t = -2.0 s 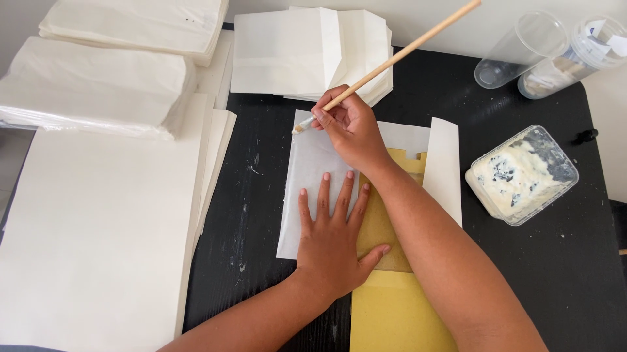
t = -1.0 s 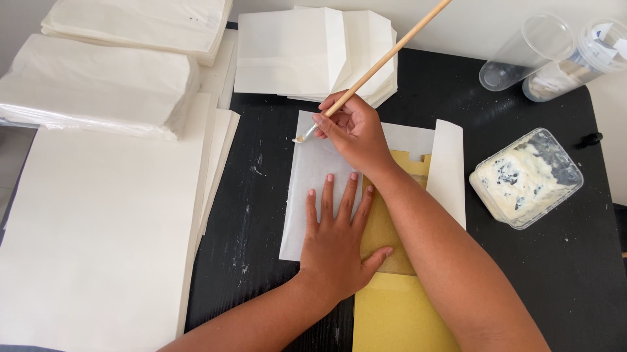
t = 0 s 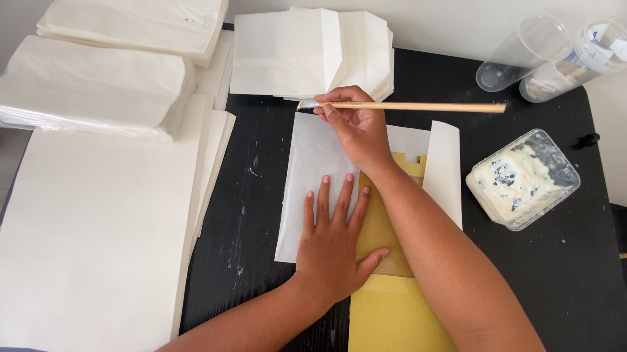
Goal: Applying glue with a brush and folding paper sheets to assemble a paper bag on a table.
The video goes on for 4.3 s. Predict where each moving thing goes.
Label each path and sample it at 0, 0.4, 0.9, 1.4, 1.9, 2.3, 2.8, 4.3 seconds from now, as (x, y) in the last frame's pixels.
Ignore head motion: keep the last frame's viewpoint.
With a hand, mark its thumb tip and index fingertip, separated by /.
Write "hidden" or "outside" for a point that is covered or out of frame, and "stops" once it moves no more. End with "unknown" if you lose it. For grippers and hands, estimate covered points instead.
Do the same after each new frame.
wooden glue brush: (402, 107) (389, 73) (388, 69) (397, 105) (394, 92) (389, 71) (395, 82) (397, 88)

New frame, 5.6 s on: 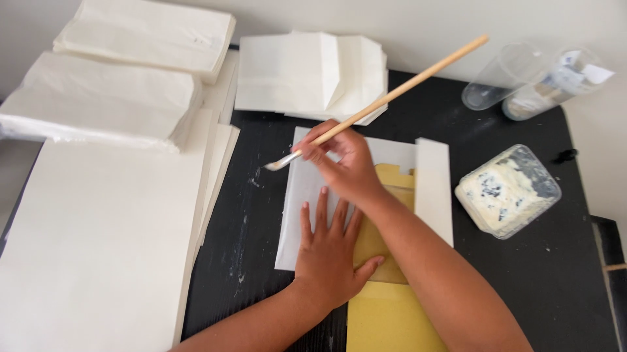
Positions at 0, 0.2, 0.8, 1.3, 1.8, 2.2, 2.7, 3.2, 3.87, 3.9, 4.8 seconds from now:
wooden glue brush: (377, 104) (412, 157) (543, 217) (505, 208) (511, 211) (542, 201) (547, 213) stops
white paper sheet: (361, 201) (364, 204) (372, 213) (375, 213) (375, 214) (379, 215) (374, 211) (373, 210) (368, 203) stops
clear plastic glue tub: (507, 191) (507, 191) (507, 191) (507, 191) (513, 190) (531, 192) stops
left hand: (383, 257)/(362, 201) (379, 258)/(357, 205) (384, 259)/(363, 203) (380, 256)/(368, 202) (381, 256)/(368, 201) (384, 258)/(372, 203) (386, 260)/(366, 202) (387, 260)/(375, 210) (357, 184)/(346, 158) (356, 175)/(344, 151) (325, 153)/(311, 141)
right hand: (301, 147)/(303, 147) (280, 205)/(270, 193) (542, 187)/(545, 162) (526, 187)/(522, 171) (475, 211)/(471, 211) (520, 223)/(513, 215) (438, 205)/(435, 175) (419, 205)/(421, 172) stops

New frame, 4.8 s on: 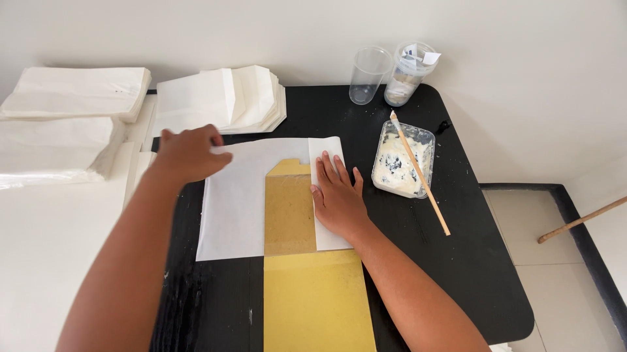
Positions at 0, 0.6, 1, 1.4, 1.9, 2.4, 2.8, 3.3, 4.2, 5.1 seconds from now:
white paper sheet: (277, 196) (275, 196) (275, 196) (278, 196) (275, 196) (276, 196) (274, 193) (273, 193) (289, 194) (304, 191)
left hand: (226, 157)/(218, 152) (234, 190)/(223, 156) (258, 158)/(242, 140) (270, 157)/(255, 141) (252, 148)/(249, 138) (235, 148)/(239, 142) (224, 163)/(221, 135) (229, 191)/(210, 171) (264, 251)/(267, 240) (300, 247)/(305, 219)

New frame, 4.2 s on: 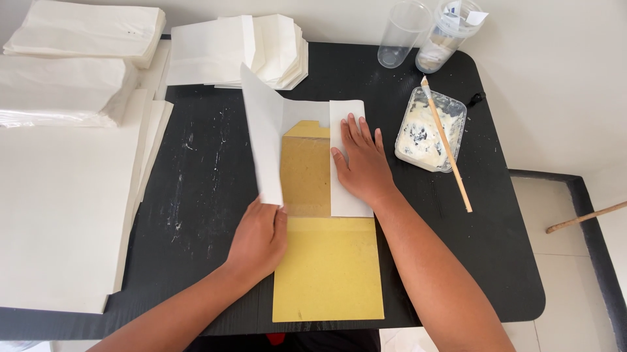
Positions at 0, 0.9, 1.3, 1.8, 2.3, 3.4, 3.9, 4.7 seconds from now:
white paper sheet: (309, 156) (324, 156) stops
left hand: (280, 212)/(283, 202) (317, 212)/(323, 184) (323, 211)/(333, 183) (337, 168)/(338, 143) (341, 123)/(341, 107) (334, 147)/(341, 128) (333, 160)/(337, 132) (338, 137)/(339, 118)
right hand: (333, 149)/(341, 124) (346, 149)/(343, 122) (344, 148)/(343, 121) (346, 148)/(344, 120) stops

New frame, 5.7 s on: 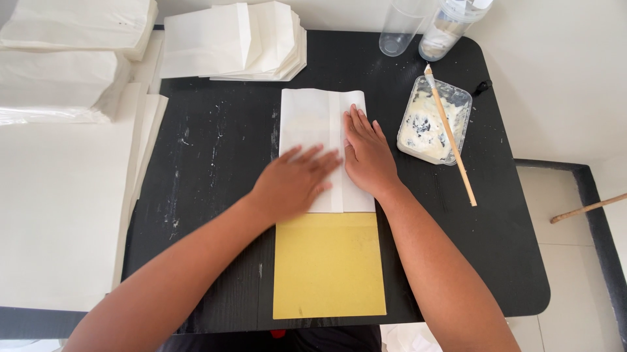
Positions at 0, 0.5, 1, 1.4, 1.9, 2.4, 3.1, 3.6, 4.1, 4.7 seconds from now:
left hand: (333, 185)/(340, 161) (334, 125)/(340, 108) (343, 149)/(340, 107) (344, 158)/(341, 106) (343, 160)/(339, 104) (342, 159)/(338, 104) (331, 131)/(336, 124) (331, 135)/(338, 109) (335, 136)/(339, 107) (334, 149)/(338, 144)
right hand: (348, 141)/(344, 115) (330, 150)/(347, 117) (330, 202)/(348, 138) (331, 205)/(347, 139) (331, 148)/(337, 123) (329, 157)/(339, 140) (326, 149)/(342, 132) (330, 157)/(338, 139) (323, 210)/(346, 210) (346, 143)/(346, 117)

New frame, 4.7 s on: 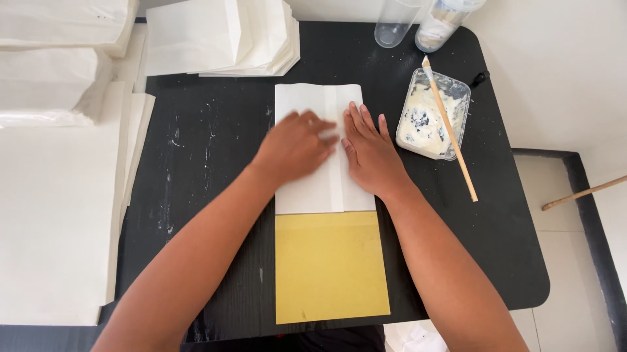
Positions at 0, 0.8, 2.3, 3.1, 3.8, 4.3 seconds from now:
white paper sheet: (321, 148) (302, 161) (300, 154) stops
yellow cardboard template: (325, 212) (311, 228) (308, 218) stops
left hand: (332, 147)/(335, 142) (320, 139)/(320, 114) (277, 134)/(275, 125) (277, 131)/(267, 119) (276, 133)/(266, 120) (277, 134)/(279, 125)
right hand: (344, 140)/(344, 114) (323, 153)/(323, 125) (308, 122)/(306, 103) (319, 132)/(329, 118) (316, 130)/(326, 119) (302, 133)/(303, 114)

